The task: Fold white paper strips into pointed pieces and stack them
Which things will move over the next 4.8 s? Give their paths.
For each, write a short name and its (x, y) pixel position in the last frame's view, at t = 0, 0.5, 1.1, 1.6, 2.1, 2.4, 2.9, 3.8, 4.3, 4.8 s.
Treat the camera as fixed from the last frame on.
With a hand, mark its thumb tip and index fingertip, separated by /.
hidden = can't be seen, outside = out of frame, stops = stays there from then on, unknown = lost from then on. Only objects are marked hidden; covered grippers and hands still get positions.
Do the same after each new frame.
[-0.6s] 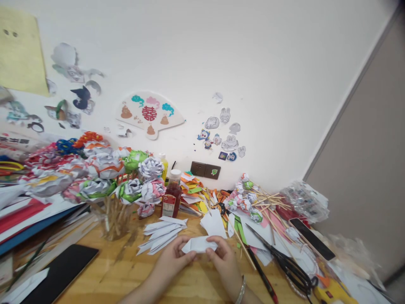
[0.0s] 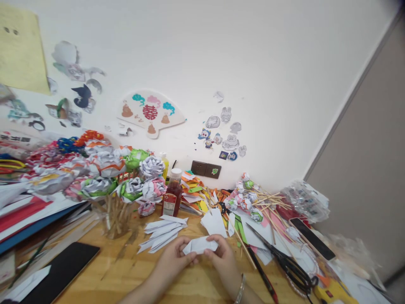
folded white paper piece: (201, 245) (201, 245) (203, 244) (198, 250) (197, 249) (198, 244) (200, 242) (199, 254) (199, 262) (191, 249)
left hand: (200, 254)/(196, 248) (201, 254)/(195, 252) (200, 251)/(195, 249) (203, 261)/(199, 257) (200, 256)/(195, 258) (197, 251)/(196, 250) (197, 250)/(194, 246) (203, 263)/(199, 264) (201, 262)/(205, 268) (198, 252)/(193, 248)
right hand: (206, 250)/(208, 242) (207, 251)/(208, 242) (210, 248)/(211, 241) (204, 254)/(207, 244) (204, 251)/(205, 236) (208, 245)/(209, 231) (208, 244)/(210, 236) (201, 260)/(203, 243) (205, 262)/(203, 244) (201, 260)/(203, 240)

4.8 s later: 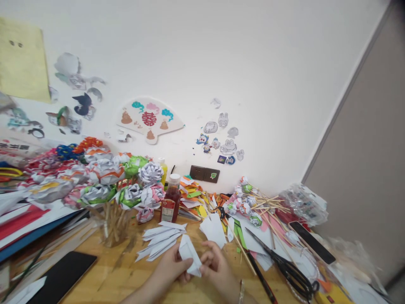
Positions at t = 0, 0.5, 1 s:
left hand: (197, 259)/(192, 255) (191, 242)/(189, 255) (192, 244)/(189, 246)
right hand: (200, 267)/(203, 246) (204, 259)/(201, 258) (204, 259)/(204, 244)

